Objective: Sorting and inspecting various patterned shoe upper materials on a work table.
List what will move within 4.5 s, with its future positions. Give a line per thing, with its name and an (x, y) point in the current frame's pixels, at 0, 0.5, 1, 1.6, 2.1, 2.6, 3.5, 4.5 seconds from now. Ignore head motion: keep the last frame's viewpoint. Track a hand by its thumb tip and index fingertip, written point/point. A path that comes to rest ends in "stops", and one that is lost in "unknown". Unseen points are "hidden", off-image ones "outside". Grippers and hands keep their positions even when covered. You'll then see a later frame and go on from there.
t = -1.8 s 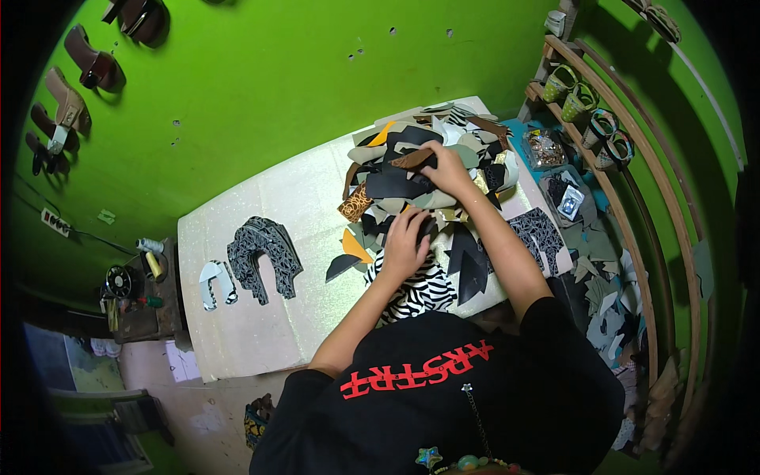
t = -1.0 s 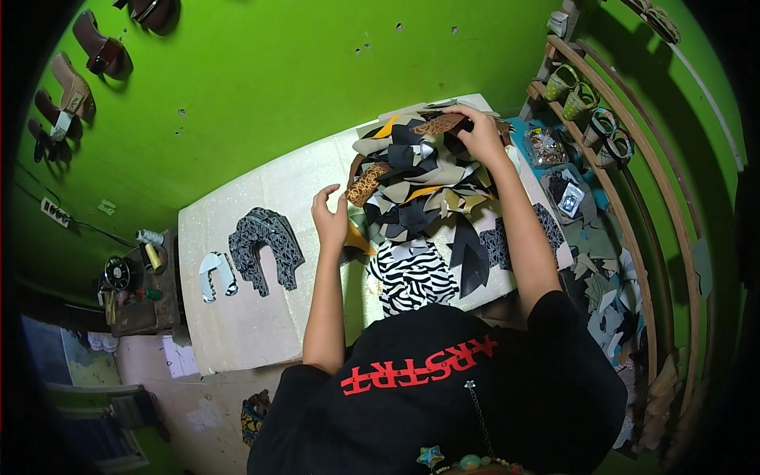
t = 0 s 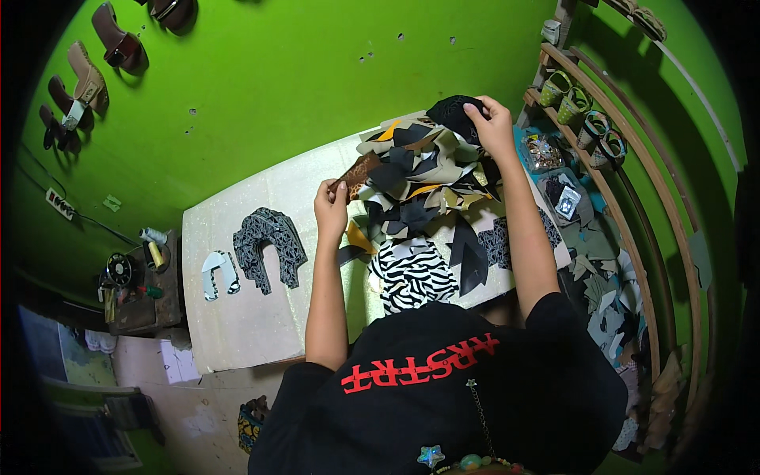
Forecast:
leopard-print shoe upper: (359, 175) (317, 192) (288, 228) (243, 281) (243, 271) (202, 282) (183, 303) (203, 270)
black patterned fabric piece: (457, 115) (417, 153) (410, 169) hidden hidden hidden hidden hidden
left hand: (343, 185)/(344, 187) (309, 192)/(309, 187) (284, 228)/(285, 215) (248, 281)/(252, 270) (247, 273)/(254, 263) (206, 288)/(215, 269) (189, 315)/(193, 306) (219, 299)/(217, 300)
right hand: (467, 107)/(470, 105) (426, 134)/(438, 117) (365, 199)/(363, 192) (357, 258)/(356, 252) (348, 259)/(345, 255) (300, 251)/(299, 245) (225, 290)/(225, 280) (234, 273)/(239, 261)

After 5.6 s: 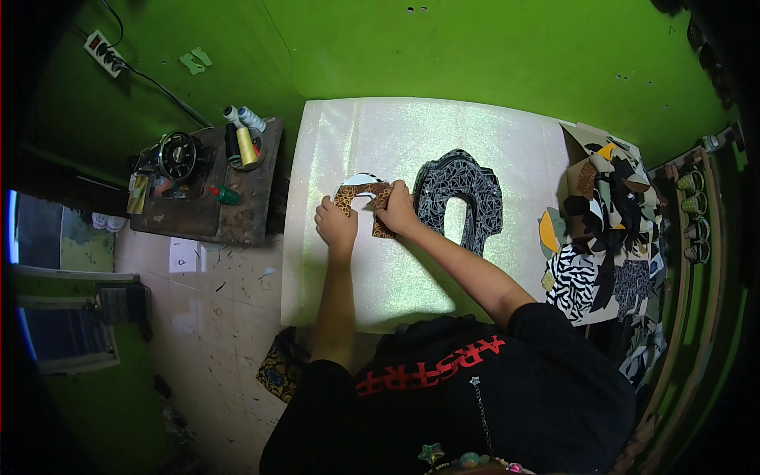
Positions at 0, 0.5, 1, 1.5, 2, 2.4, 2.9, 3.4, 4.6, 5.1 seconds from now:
leopard-print shoe upper: (363, 194) (362, 196) (363, 197) (363, 201) (362, 190) (362, 189) (365, 196) (377, 203) stops
left hand: (350, 212)/(327, 199) (350, 213)/(327, 203) (348, 216)/(326, 218) (359, 208)/(358, 205) (349, 195)/(343, 199) (348, 195)/(336, 195) (389, 214)/(378, 203) (529, 248)/(532, 245) (583, 207)/(571, 184) (584, 196)/(579, 185)
right hand: (377, 210)/(394, 188) (376, 202)/(386, 183) (389, 192)/(399, 155) (366, 200)/(366, 192) (371, 187)/(374, 184) (375, 190)/(378, 178) (464, 226)/(464, 219) (559, 254)/(560, 248) (592, 215)/(598, 206) (616, 205)/(620, 204)

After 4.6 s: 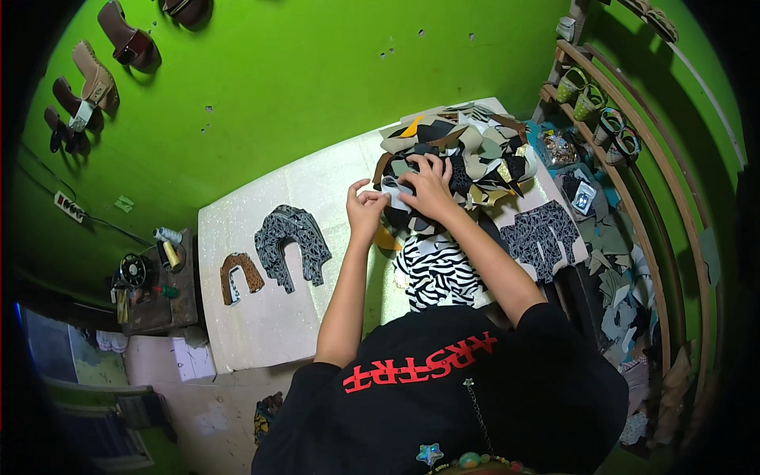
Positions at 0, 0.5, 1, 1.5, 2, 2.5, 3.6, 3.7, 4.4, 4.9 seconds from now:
zebra-print shoe upper with white backing: (394, 194) (395, 192) (371, 182) (333, 206) (344, 207) (400, 239) (346, 250) (359, 251) (411, 277) (423, 291)
black fabric piece: hidden hidden hidden (404, 177) (419, 159) (384, 182) (345, 210) (365, 214) (443, 188) (466, 203)
left hand: (388, 196)/(369, 183) (377, 187)/(370, 180) (349, 180)/(343, 174) (318, 195)/(312, 191) (325, 200)/(326, 193) (388, 209)/(374, 190) (327, 215)/(333, 214) (342, 217)/(350, 214) (411, 251)/(403, 252) (430, 274)/(424, 263)
right hand: (403, 197)/(406, 185) (419, 172)/(421, 169) (404, 220)/(405, 200) (417, 169)/(419, 164) (439, 149)/(437, 147) (387, 192)/(385, 192) (397, 211)/(393, 203) (392, 218)/(389, 199) (458, 191)/(461, 187) (480, 203)/(483, 200)

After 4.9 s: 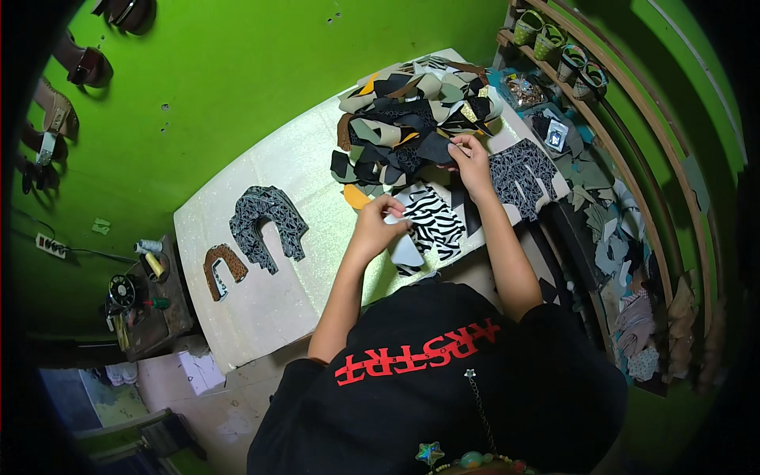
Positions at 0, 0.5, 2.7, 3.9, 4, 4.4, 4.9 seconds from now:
zebra-print shoe upper with white backing: (405, 243) (408, 208) (435, 217) stops
black fabric piece: (435, 148) (427, 147) (410, 215) (398, 222) (407, 223) stops
black patterned fabric piece: hidden hidden (422, 115) (404, 214) stops
left hand: (409, 224)/(401, 214) (390, 226)/(382, 216) (399, 204)/(405, 210) (379, 201)/(386, 193) (393, 207)/(396, 198) (367, 181)/(359, 176) (350, 145)/(353, 152)
right hand: (449, 146)/(452, 143) (445, 146)/(449, 135) (425, 128)/(439, 115) (426, 170)/(430, 172) (446, 144)/(447, 149) (406, 162)/(402, 135) (406, 120)/(407, 112)

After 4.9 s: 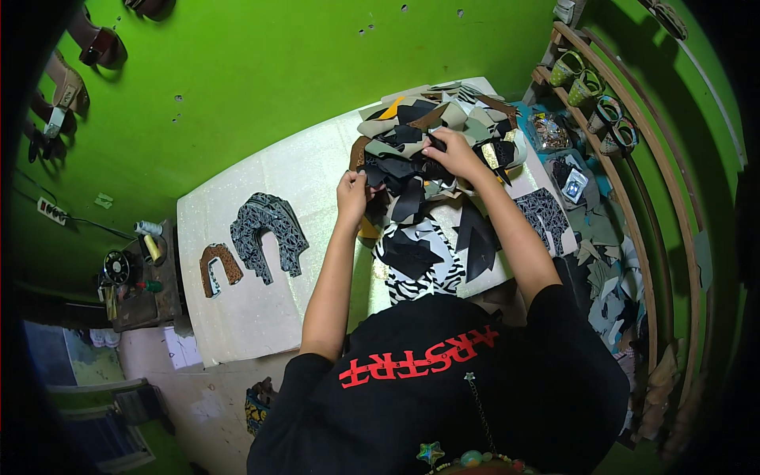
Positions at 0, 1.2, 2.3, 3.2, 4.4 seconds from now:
black textured and green fabric pieces: hidden (447, 131) (469, 152) (494, 149) (343, 195)
left hand: (364, 171)/(366, 178) (380, 179)/(370, 167) (356, 222)/(360, 221) (408, 205)/(397, 189) (335, 186)/(330, 185)
right hand: (426, 154)/(429, 145) (450, 113)/(459, 112) (472, 143)/(471, 138) (500, 126)/(497, 115) (478, 191)/(477, 186)

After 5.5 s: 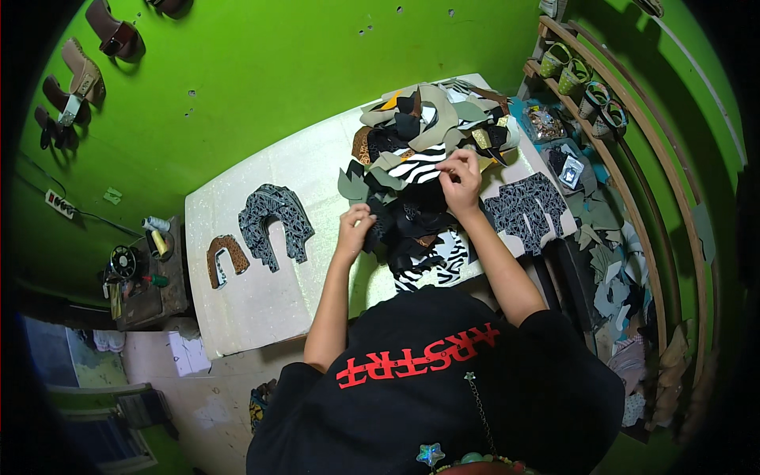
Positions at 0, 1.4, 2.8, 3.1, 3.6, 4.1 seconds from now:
zebra-print shoe upper with white backing: (445, 247) (445, 252) (346, 184) (303, 222) (233, 256) (226, 252)
folded zebra-print piece: (418, 165) (458, 241) (406, 186) (349, 202) (260, 240) (241, 237)
left hand: (372, 220)/(370, 228) (424, 259)/(431, 242) (337, 219)/(330, 210) (296, 250)/(291, 241) (230, 284)/(225, 275) (228, 284)/(220, 274)
right hand: (443, 171)/(441, 167) (443, 263)/(464, 243) (389, 204)/(394, 195) (338, 225)/(341, 211) (260, 261)/(258, 246) (244, 252)/(245, 242)

